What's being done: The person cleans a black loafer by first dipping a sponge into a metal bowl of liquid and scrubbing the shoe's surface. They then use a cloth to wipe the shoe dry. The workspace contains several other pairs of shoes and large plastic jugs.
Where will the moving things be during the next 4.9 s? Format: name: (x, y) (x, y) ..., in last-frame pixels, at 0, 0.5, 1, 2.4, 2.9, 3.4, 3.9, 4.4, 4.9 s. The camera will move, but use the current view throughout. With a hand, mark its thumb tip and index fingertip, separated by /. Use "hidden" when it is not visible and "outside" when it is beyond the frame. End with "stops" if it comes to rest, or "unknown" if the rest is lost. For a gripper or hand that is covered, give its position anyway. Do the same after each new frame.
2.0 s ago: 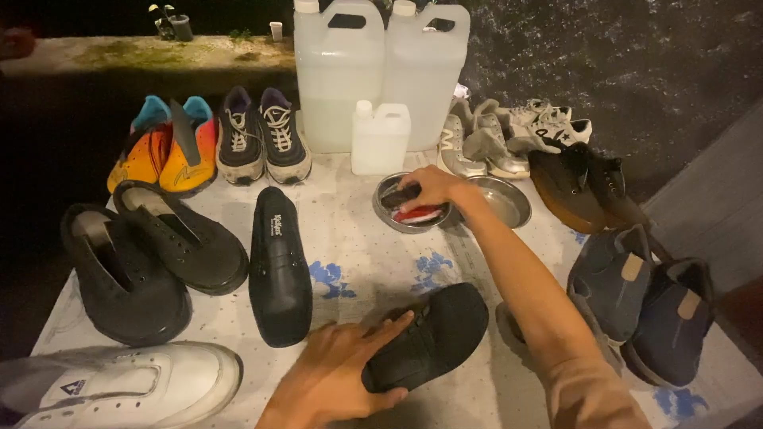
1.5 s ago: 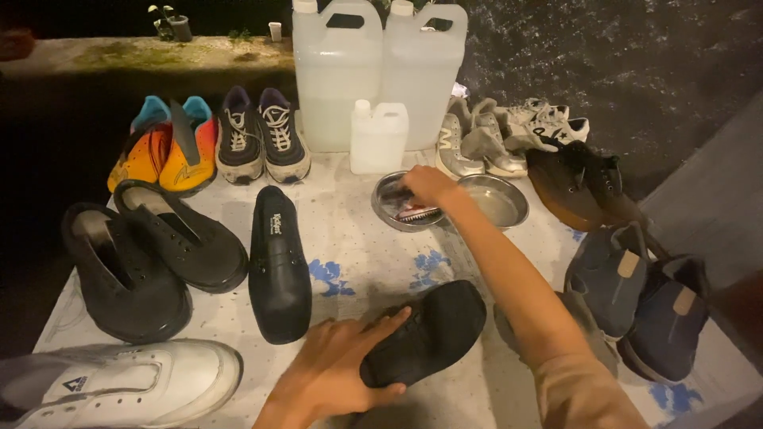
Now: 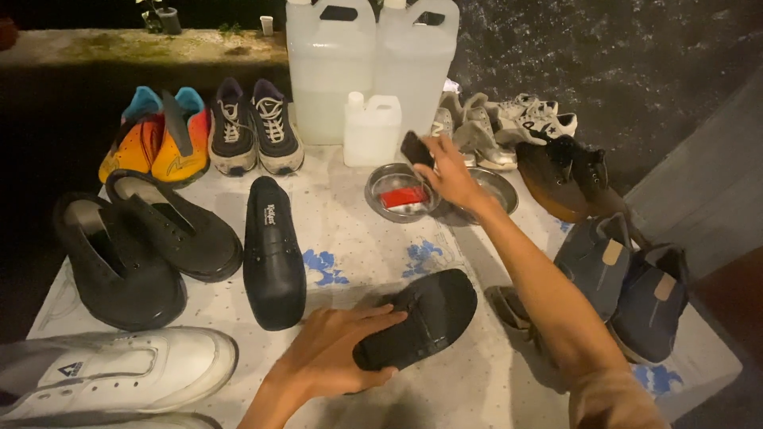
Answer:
dark scrubbing brush: (417, 151) (421, 154) (412, 161) (399, 171) (412, 160) (404, 166) (406, 163) (407, 168) (406, 161)
left hand: (389, 369)/(405, 314) (389, 374)/(407, 317) (399, 351)/(392, 289) (397, 343)/(401, 300) (398, 341)/(403, 299) (396, 343)/(401, 304) stops
right hand: (413, 165)/(418, 136) (420, 168)/(426, 139) (416, 173)/(412, 146) (405, 182)/(403, 159) (415, 173)/(417, 150) (406, 179)/(408, 157) (407, 174)/(412, 153) (410, 183)/(418, 175) (409, 171)/(406, 163)

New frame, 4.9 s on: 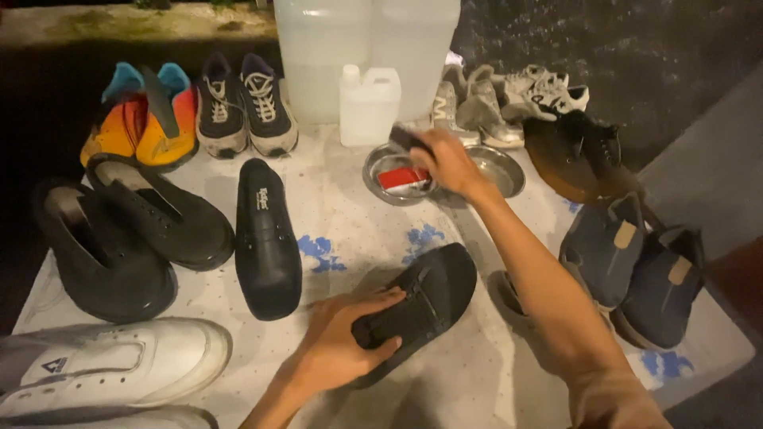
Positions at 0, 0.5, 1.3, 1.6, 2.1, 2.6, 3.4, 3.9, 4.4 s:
dark scrubbing brush: (408, 139) (405, 144) (484, 163) (480, 172) (494, 152) (499, 147) (497, 150) stops
left hand: (400, 338)/(404, 292) (401, 338)/(405, 293) (400, 339)/(403, 294) (400, 339)/(399, 291) (398, 336)/(402, 289) (401, 337)/(402, 296) (401, 332)/(408, 314) stops
right hand: (410, 151)/(407, 142) (410, 157)/(409, 148) (485, 173)/(486, 155) (483, 181)/(484, 169) (492, 166)/(501, 142) (498, 161)/(510, 138) (496, 163)/(505, 140) stops

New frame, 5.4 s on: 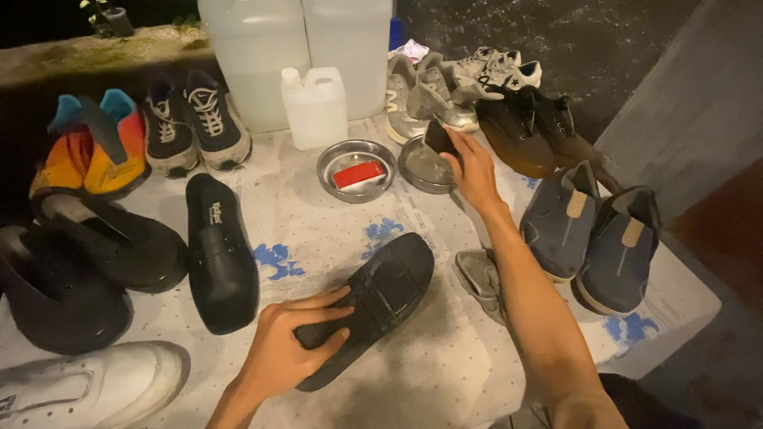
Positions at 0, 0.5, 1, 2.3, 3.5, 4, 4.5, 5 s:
left hand: (346, 328)/(355, 309) (347, 328)/(356, 310) (347, 329)/(355, 308) (348, 329)/(355, 307) (347, 328)/(355, 307) (347, 329)/(354, 308) (347, 329)/(354, 308) (358, 357)/(369, 262)

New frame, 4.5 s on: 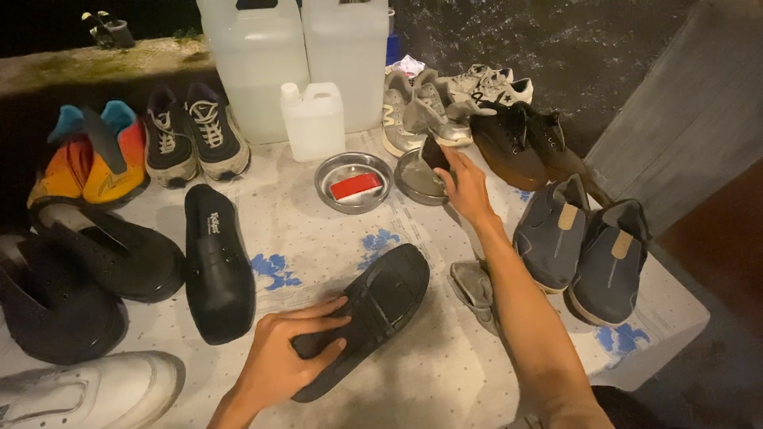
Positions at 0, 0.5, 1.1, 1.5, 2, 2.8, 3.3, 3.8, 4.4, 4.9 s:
black leather loafer: (361, 321) (362, 331) (361, 333) (370, 287) (346, 281) (363, 331) (357, 321) (355, 319) (355, 314) (350, 320)
dark scrubbing brush: (434, 154) (432, 155) (433, 155) (434, 153) (434, 154) (435, 130) (435, 152) (436, 149) (393, 190) (374, 273)
left hand: (344, 339)/(351, 318) (355, 367)/(366, 272) (422, 267)/(402, 265) (348, 215)/(330, 203) (300, 309)/(268, 277) (332, 379)/(324, 302) (331, 369)/(321, 302) (329, 373)/(316, 303) (337, 385)/(316, 301) (341, 384)/(313, 304)
right hand: (436, 169)/(440, 144) (435, 168)/(439, 143) (433, 167)/(438, 143) (435, 166)/(440, 143) (437, 167)/(440, 143) (445, 146)/(432, 130) (464, 173)/(434, 148) (448, 162)/(431, 134) (410, 199)/(385, 177) (394, 286)/(351, 272)

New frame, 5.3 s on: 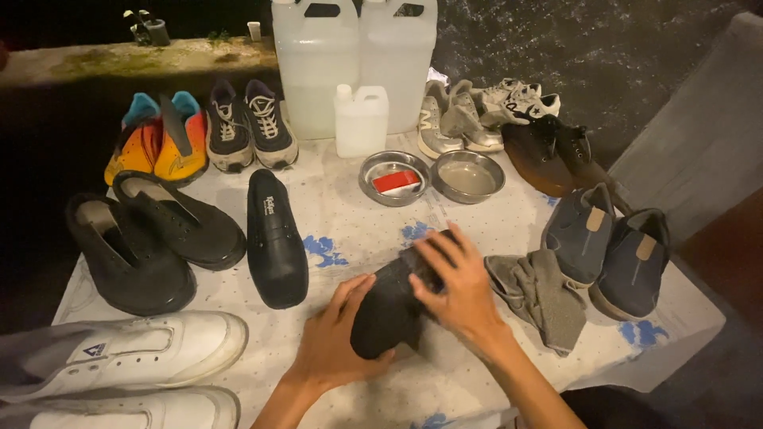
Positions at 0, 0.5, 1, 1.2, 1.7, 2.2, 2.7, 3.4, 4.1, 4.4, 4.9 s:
dark scrubbing brush: (428, 259) (410, 270) (449, 243) (436, 253) (423, 260) (444, 254) (421, 263) (437, 251) (439, 259) (443, 257) (452, 253)
right hand: (411, 277)/(417, 243) (399, 290)/(402, 257) (427, 254)/(440, 224) (420, 266)/(429, 234) (414, 275)/(416, 242) (422, 271)/(430, 234) (406, 289)/(407, 256) (414, 273)/(422, 245) (426, 272)/(433, 239) (427, 268)/(436, 236) (437, 271)/(446, 238)

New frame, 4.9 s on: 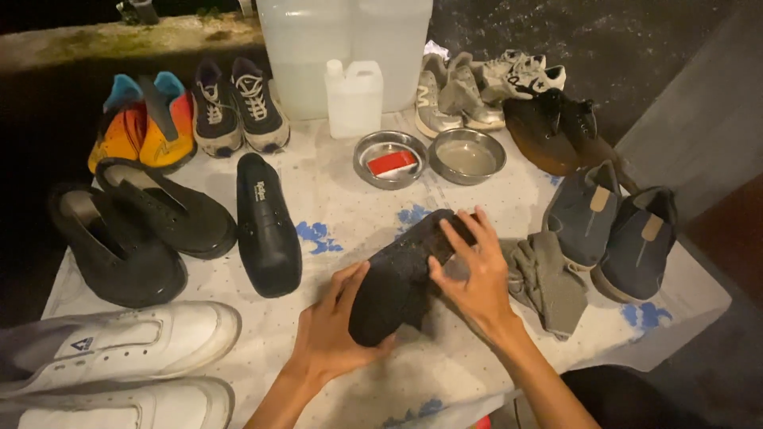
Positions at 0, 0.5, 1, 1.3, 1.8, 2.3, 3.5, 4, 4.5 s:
dark scrubbing brush: (448, 240) (448, 248) (446, 249) (439, 258) (435, 261) (446, 246) (458, 230) (444, 239) (448, 239)
right hand: (433, 258)/(442, 224) (433, 271)/(439, 235) (435, 274)/(437, 242) (425, 291)/(430, 246) (423, 301)/(434, 243) (430, 276)/(439, 230) (441, 248)/(455, 214) (429, 266)/(438, 230) (435, 267)/(443, 227)

